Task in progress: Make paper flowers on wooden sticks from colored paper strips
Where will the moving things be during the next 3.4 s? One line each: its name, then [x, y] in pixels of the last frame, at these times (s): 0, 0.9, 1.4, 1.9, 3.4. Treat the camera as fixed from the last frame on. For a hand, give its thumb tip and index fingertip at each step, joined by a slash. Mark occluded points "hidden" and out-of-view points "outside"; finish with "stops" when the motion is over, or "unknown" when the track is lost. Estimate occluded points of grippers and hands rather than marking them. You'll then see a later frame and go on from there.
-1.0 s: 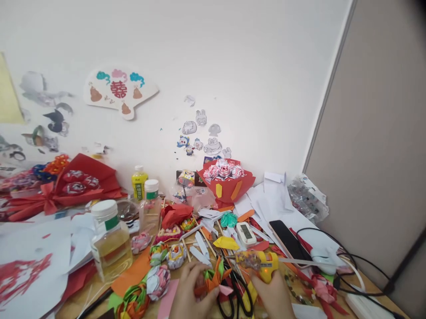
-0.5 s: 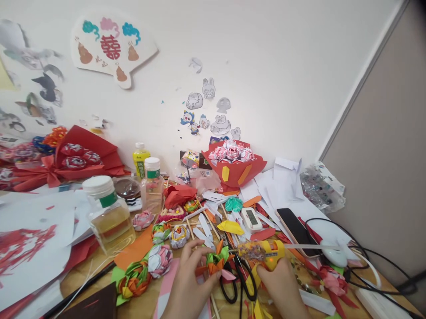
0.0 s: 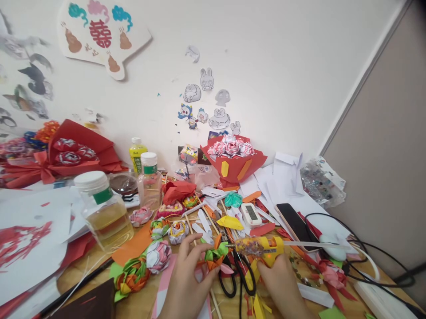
yellow hot glue gun: [265, 247] [266, 253] [263, 253] [263, 253] [235, 255]
green, orange and pink paper strip flower: [215, 257] [217, 254] [215, 251] [207, 243] [232, 277]
left hand: [214, 262]/[214, 249] [203, 267]/[213, 253] [205, 263]/[212, 250] [205, 253]/[203, 241] [230, 290]/[238, 256]
right hand: [260, 258]/[260, 252] [263, 261]/[262, 251] [262, 263]/[259, 256] [264, 255]/[261, 243] [245, 292]/[238, 283]

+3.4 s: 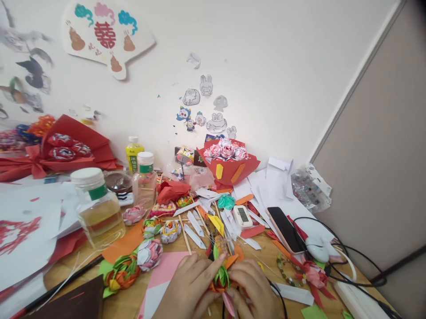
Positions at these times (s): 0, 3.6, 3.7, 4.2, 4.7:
green, orange and pink paper strip flower: [220, 275] [218, 274] [218, 277] [216, 279] [217, 284]
right hand: [232, 288]/[226, 281] [231, 274]/[229, 282] [233, 274]/[229, 282] [231, 283]/[227, 278] [229, 286]/[228, 285]

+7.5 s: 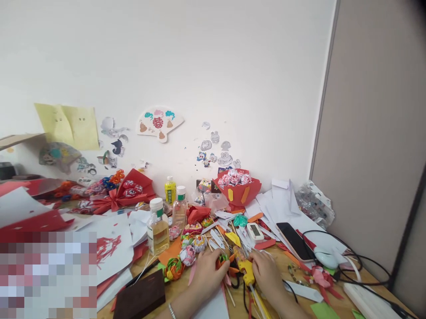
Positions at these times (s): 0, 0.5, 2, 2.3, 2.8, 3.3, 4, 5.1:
green, orange and pink paper strip flower: [223, 259] [224, 262] [231, 265] [232, 265] [233, 267] [236, 272] [236, 285] [239, 293]
left hand: [228, 259]/[224, 266] [221, 249]/[225, 250] [228, 253]/[226, 253] [230, 256]/[229, 252] [230, 258]/[232, 258] [233, 263]/[233, 258] [234, 272]/[231, 274] [227, 284]/[232, 286]
right hand: [256, 260]/[249, 264] [256, 260]/[248, 262] [241, 255]/[240, 255] [241, 258]/[238, 251] [239, 263]/[234, 260] [239, 264]/[239, 265] [232, 271]/[240, 276] [243, 284]/[241, 284]

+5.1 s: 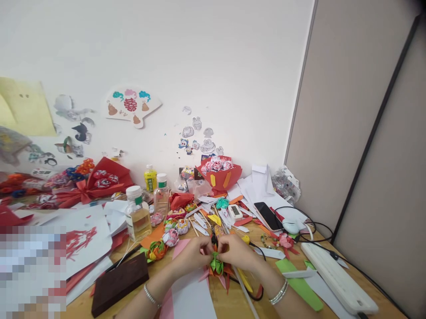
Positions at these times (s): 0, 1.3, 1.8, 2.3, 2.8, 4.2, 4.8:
green, orange and pink paper strip flower: [217, 264] [216, 262] [214, 261] [216, 261] [215, 246] [212, 253] [212, 254]
left hand: [207, 258]/[211, 259] [216, 248]/[211, 250] [217, 247]/[209, 249] [216, 246]/[209, 248] [209, 236]/[206, 238] [214, 241]/[212, 245] [213, 243]/[211, 246]
right hand: [221, 256]/[219, 256] [217, 251]/[208, 252] [217, 261]/[209, 253] [213, 254]/[212, 260] [224, 229]/[220, 227] [216, 244]/[214, 242] [216, 244]/[214, 241]

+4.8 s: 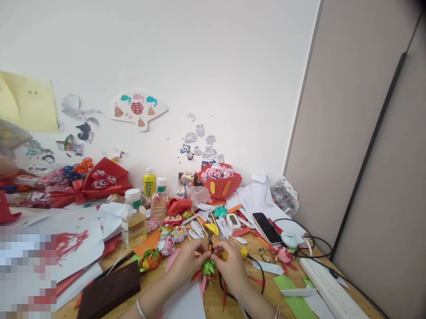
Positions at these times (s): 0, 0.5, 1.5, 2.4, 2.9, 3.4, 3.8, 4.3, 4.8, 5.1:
green, orange and pink paper strip flower: [209, 266] [210, 264] [209, 267] [206, 265] [205, 270] [206, 271] [206, 271] [205, 269] [205, 267] [204, 256]
left hand: [210, 253]/[208, 257] [211, 251]/[208, 256] [206, 257]/[207, 257] [203, 256]/[205, 261] [206, 249]/[209, 247] [204, 256]/[204, 257] [203, 254]/[203, 255] [202, 253]/[202, 254] [202, 252]/[201, 253] [203, 241]/[197, 246]
right hand: [214, 255]/[212, 252] [213, 254]/[211, 252] [211, 255]/[213, 256] [213, 257]/[212, 258] [210, 258]/[209, 266] [211, 259]/[207, 263] [209, 259]/[203, 268] [206, 262]/[202, 267] [206, 258]/[203, 268] [213, 256]/[204, 248]

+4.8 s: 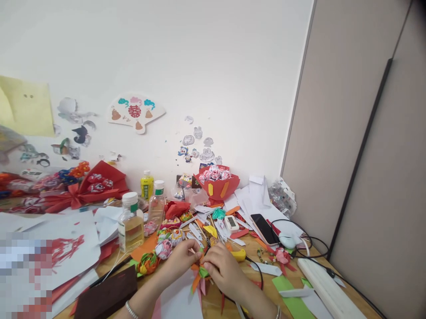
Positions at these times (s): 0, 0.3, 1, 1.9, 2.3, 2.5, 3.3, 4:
yellow hot glue gun: [236, 254] [236, 254] [236, 254] [236, 254] [236, 254] [230, 252] [231, 236] [229, 236]
green, orange and pink paper strip flower: [204, 270] [203, 259] [207, 247] [194, 239] [191, 237] [192, 236] [191, 240] [196, 243]
left hand: [201, 255]/[200, 256] [202, 243]/[196, 248] [205, 251]/[209, 235] [202, 240]/[199, 231] [200, 237]/[188, 236] [198, 238]/[188, 235] [199, 239]/[192, 234] [203, 244]/[197, 223]
right hand: [205, 261]/[202, 270] [211, 259]/[202, 250] [211, 254]/[209, 240] [257, 233]/[262, 226] [233, 247]/[226, 242] [229, 260]/[222, 247] [231, 246]/[226, 235] [224, 242]/[222, 243]

